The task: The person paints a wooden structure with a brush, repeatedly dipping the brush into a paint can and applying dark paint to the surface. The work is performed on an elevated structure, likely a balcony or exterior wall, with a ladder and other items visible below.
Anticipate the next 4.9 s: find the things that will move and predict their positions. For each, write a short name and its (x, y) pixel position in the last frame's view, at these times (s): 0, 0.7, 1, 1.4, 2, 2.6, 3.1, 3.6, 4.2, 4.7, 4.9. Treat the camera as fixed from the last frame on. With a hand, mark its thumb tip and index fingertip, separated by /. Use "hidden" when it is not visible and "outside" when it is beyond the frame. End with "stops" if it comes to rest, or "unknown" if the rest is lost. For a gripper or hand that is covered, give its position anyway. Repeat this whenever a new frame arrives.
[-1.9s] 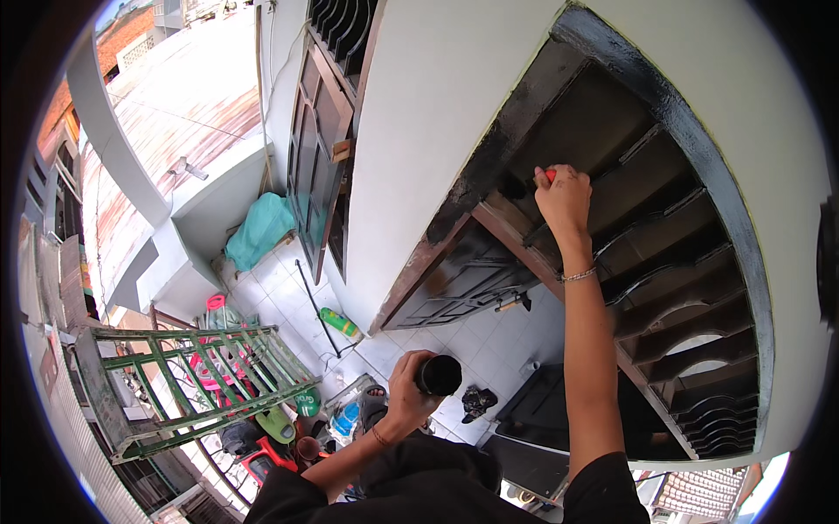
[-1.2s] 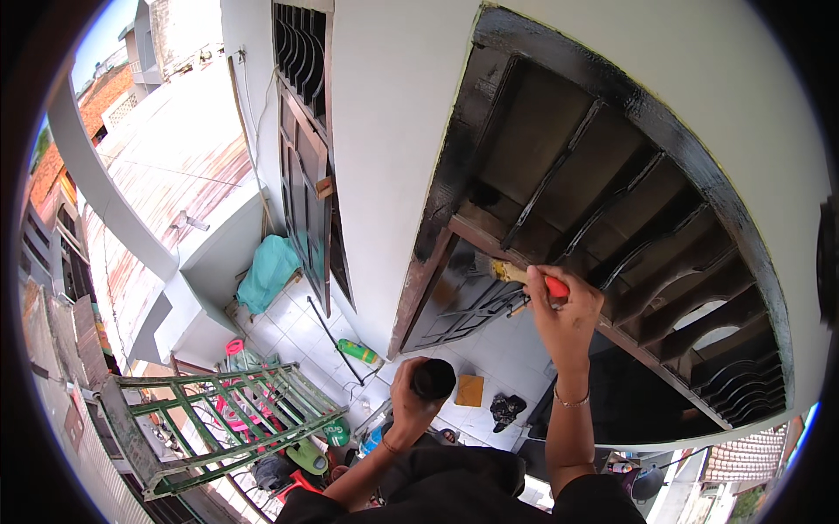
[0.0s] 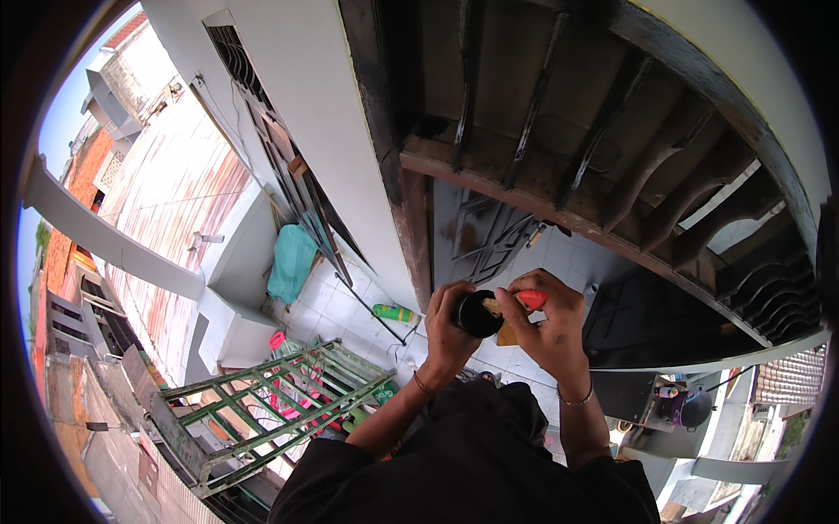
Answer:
small black paint can: (477, 313) (442, 310) (422, 296) (404, 286) (348, 220) (302, 299) (308, 314) (313, 322) stops
paintbrush with red-tipped wooden handle: (507, 304) (485, 301) (447, 317) (402, 312) (329, 203) (329, 162) (335, 146) (338, 158) (338, 161) (341, 147) (344, 145)
left hand: (489, 312)/(472, 289) (454, 313)/(432, 290) (435, 306)/(407, 279) (415, 298)/(388, 270) (363, 230)/(334, 215) (316, 299)/(294, 294) (325, 321)/(298, 306) (328, 322)/(301, 310) stops
right hand: (497, 296)/(509, 296) (501, 288)/(504, 294) (452, 329)/(456, 320) (421, 336)/(399, 326) (343, 229)/(323, 224) (333, 156)/(327, 151) (337, 140)/(331, 136) (342, 153)/(334, 149) (344, 156)/(327, 154) (338, 142)/(341, 137) (341, 135)/(346, 133)

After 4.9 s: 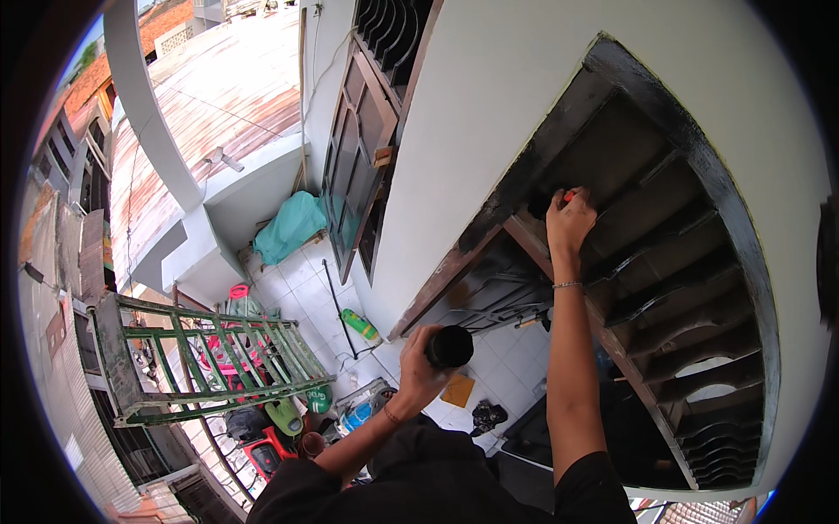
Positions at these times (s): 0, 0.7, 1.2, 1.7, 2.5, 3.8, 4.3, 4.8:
small black paint can: (450, 347) (445, 349) (451, 354) (449, 356) (453, 363) (459, 365) stops
paintbrush with red-tipped wooden handle: (558, 199) (552, 199) (548, 204) (546, 203) (524, 249) (560, 217) (556, 221) (546, 229)
left hand: (462, 355)/(444, 332) (452, 363)/(438, 331) (458, 363)/(447, 333) (457, 367)/(444, 338) (459, 374)/(448, 344) (467, 376)/(455, 346) stops
right hand: (561, 189)/(568, 191) (556, 190)/(562, 197) (556, 192)/(562, 198) (549, 196)/(554, 197) (526, 254)/(528, 247) (562, 213)/(574, 221) (548, 215)/(560, 218) (541, 223)/(549, 227)

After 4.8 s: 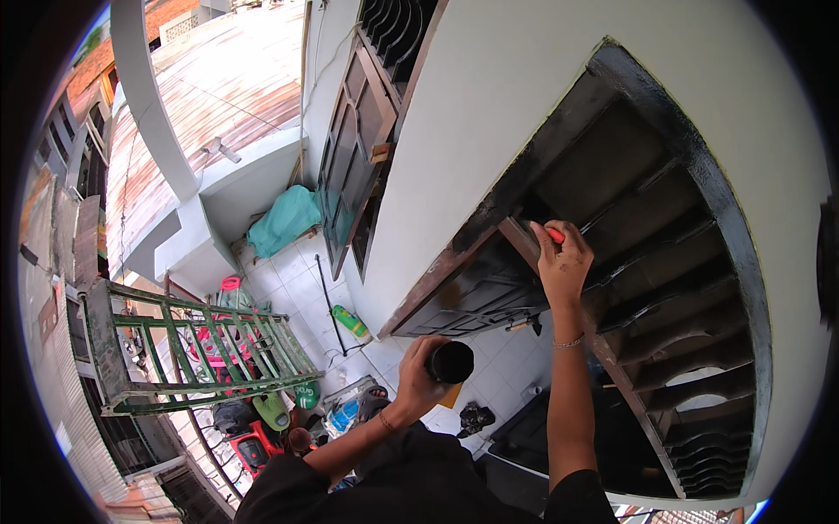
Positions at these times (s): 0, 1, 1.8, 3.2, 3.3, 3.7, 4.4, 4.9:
paintbrush with red-tipped wooden handle: (541, 229) (544, 223) (571, 204) (562, 219) (560, 222) (575, 208) (559, 223) (577, 201)
left hand: (457, 372)/(448, 342) (462, 371)/(453, 340) (473, 361)/(461, 332) (482, 369)/(467, 345) stops
right hand: (536, 223)/(545, 227) (551, 223)/(554, 218) (568, 203)/(572, 201) (561, 219)/(568, 221) (564, 219)/(571, 221) (570, 208)/(577, 207) (564, 220)/(569, 220) (572, 201)/(577, 200)

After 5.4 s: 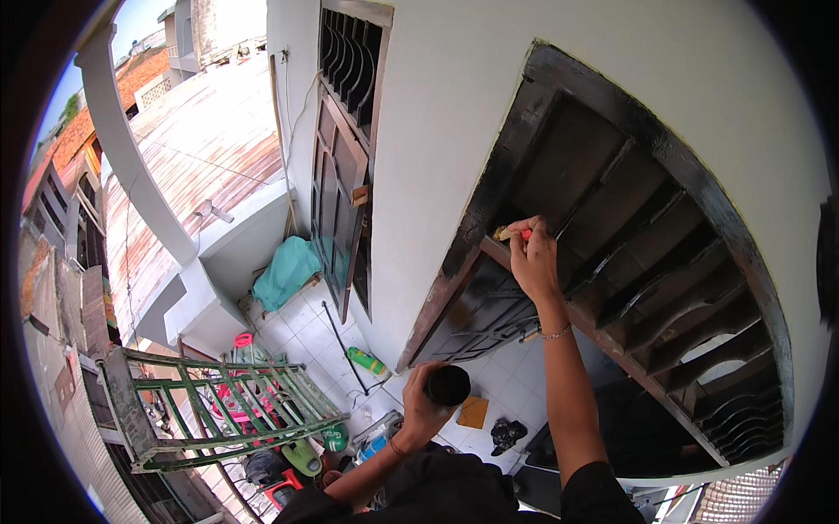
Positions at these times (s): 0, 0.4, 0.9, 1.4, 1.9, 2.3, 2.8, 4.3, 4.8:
small black paint can: (447, 386) (454, 384) (450, 381) (461, 382) (566, 383) (620, 380) (641, 384) (620, 389) (607, 387)
paintbrush with red-tipped wooden handle: (511, 233) (525, 229) (519, 232) (581, 270) (641, 369) (675, 383) (677, 381) (667, 390) (652, 398)
left hand: (465, 387)/(445, 366) (472, 385)/(453, 362) (467, 383)/(447, 362) (481, 385)/(462, 363) (579, 391)/(574, 365) (624, 386)/(628, 363) (642, 389)/(648, 370) (623, 397)/(625, 376) (607, 396)/(609, 374)
right hand: (520, 224)/(524, 224) (533, 218)/(536, 217) (524, 226)/(528, 226) (597, 273)/(598, 278) (664, 376)/(657, 376) (681, 388)/(683, 384) (672, 384)/(681, 377) (661, 394)/(671, 385) (643, 405)/(657, 397)

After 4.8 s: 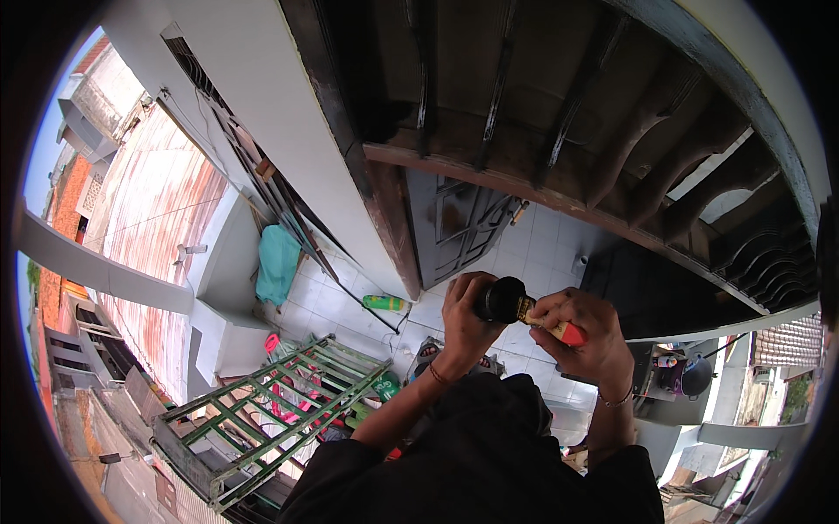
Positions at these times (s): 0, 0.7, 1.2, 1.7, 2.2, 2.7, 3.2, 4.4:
small black paint can: (501, 300) (447, 309) (365, 296) (321, 318) (308, 320) (309, 321) (307, 321) (312, 327)
paintbrush with red-tipped wooden handle: (541, 321) (467, 347) (340, 265) (284, 140) hidden hidden hidden (321, 170)
left hand: (510, 310)/(494, 283) (459, 325)/(436, 293) (381, 307)/(353, 283) (333, 326)/(307, 305) (319, 327)/(296, 310) (319, 327)/(297, 309) (318, 329)/(296, 311) (323, 333)/(298, 314)
right hand: (533, 333)/(546, 322) (487, 367)/(468, 368) (351, 282)/(343, 283) (283, 142)/(279, 136) (295, 145)/(294, 141) (300, 144)/(301, 138) (295, 134)/(298, 126) (303, 153)/(309, 144)

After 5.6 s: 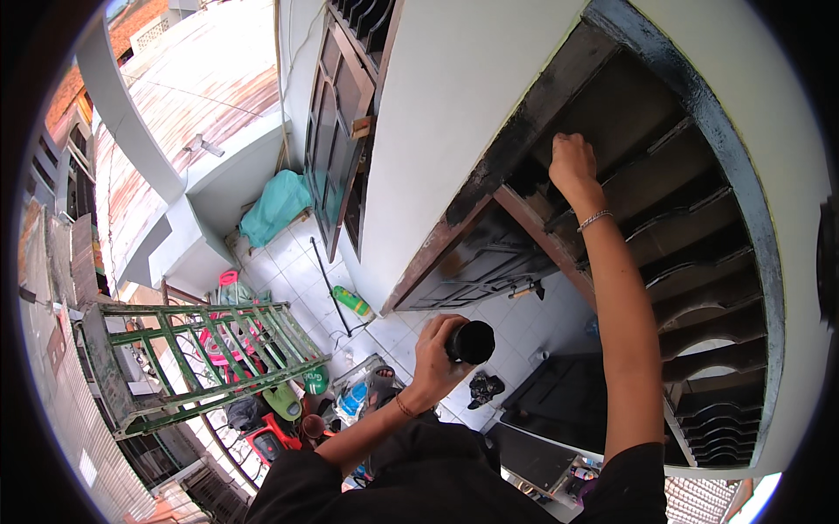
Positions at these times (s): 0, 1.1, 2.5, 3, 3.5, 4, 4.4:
small black paint can: (471, 343) (478, 351) (500, 350) (500, 348) (496, 349) (500, 358) (503, 357)
left hand: (476, 352)/(466, 324) (483, 360)/(475, 330) (510, 357)/(498, 330) (511, 353)/(499, 328) (508, 354)/(496, 329) (512, 362)/(501, 335) (510, 365)/(503, 337)
right hand: (557, 152)/(557, 147) (571, 159)/(568, 155) (594, 157)/(590, 153) (590, 156)/(588, 151) (593, 145)/(589, 140) (595, 155)/(592, 151) (598, 146)/(596, 139)

